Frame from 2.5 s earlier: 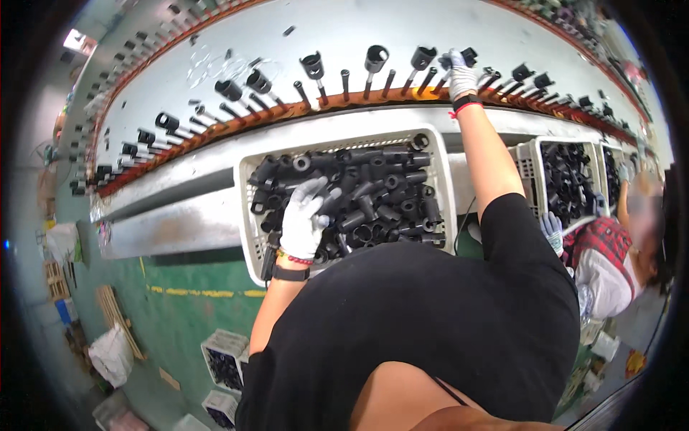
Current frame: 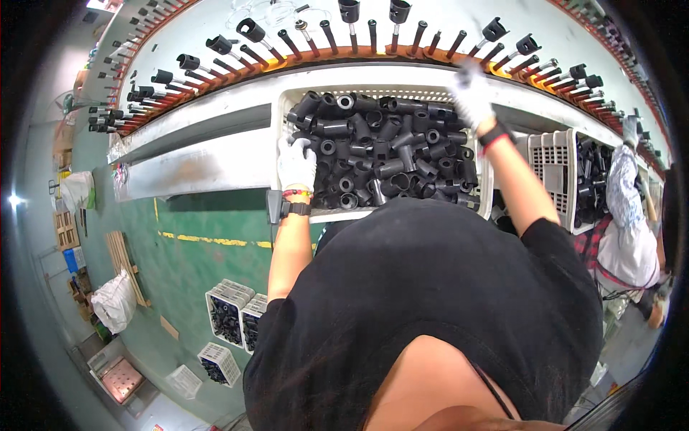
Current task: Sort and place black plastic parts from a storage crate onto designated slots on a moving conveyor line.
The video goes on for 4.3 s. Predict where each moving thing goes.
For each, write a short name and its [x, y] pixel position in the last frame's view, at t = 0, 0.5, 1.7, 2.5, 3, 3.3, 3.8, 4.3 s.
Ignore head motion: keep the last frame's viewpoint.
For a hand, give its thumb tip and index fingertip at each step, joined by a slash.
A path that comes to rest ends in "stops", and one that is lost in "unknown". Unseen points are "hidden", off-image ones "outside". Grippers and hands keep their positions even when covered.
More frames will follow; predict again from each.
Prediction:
black plastic tube part: hidden [340, 136] [462, 10] [481, 14] stops
black plastic tube part: hidden hidden hidden [572, 90] [496, 21] [470, 23] [474, 17] [474, 17]
black plastic tube part: hidden hidden [511, 162] [507, 146] [563, 116] [563, 66] hidden hidden
black plastic tube part: hidden hidden hidden hidden hidden hidden [463, 127] [478, 131]
left hand: [307, 153]/[305, 145] [326, 133]/[329, 126] [462, 17]/[451, 7] [515, 84]/[507, 72] [465, 21]/[456, 13] [434, 34]/[416, 19] [446, 163]/[453, 148] [465, 156]/[462, 139]
right hand: [444, 90]/[449, 80] [376, 194]/[381, 160] [510, 170]/[510, 151] [530, 129]/[508, 121] [563, 113]/[562, 110] [568, 61]/[567, 58] [522, 69]/[527, 63] [502, 167]/[499, 168]

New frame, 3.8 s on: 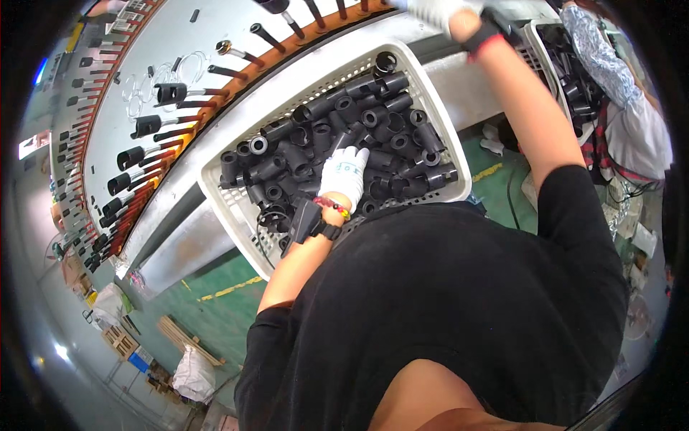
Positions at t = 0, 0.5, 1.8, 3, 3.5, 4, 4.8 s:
black plastic tube part: [344, 142] [355, 152] outside outside stops
black plastic tube part: hidden hidden hidden [528, 16] outside outside [239, 26]
black plastic tube part: hidden hidden [484, 88] [564, 29] [576, 26] outside outside
left hand: [360, 174]/[362, 151] [370, 168]/[359, 146] outside [469, 65]/[456, 40] outside outside [373, 28]/[349, 16]
right hand: [392, 1]/outside [434, 143]/[432, 142] [433, 124]/[428, 106] [478, 68]/[476, 45] [519, 54]/[520, 43] outside outside

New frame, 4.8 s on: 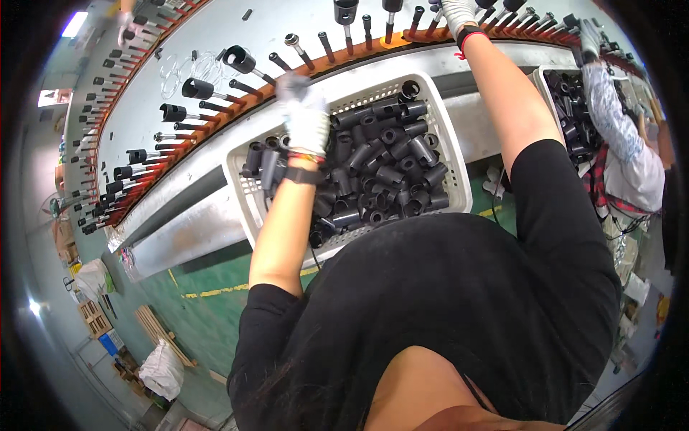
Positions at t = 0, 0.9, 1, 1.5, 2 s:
black plastic tube part: [436, 3] [271, 59] stops
black plastic tube part: hidden [323, 160] [308, 159] [347, 72] [362, 1]
left hand: [332, 91]/[309, 77] [338, 166]/[317, 157] [326, 164]/[306, 158] [373, 75]/[358, 62] outside
right hand: outside [358, 64]/[369, 50] [377, 118]/[382, 98] [427, 174]/[426, 159] [430, 204]/[415, 197]

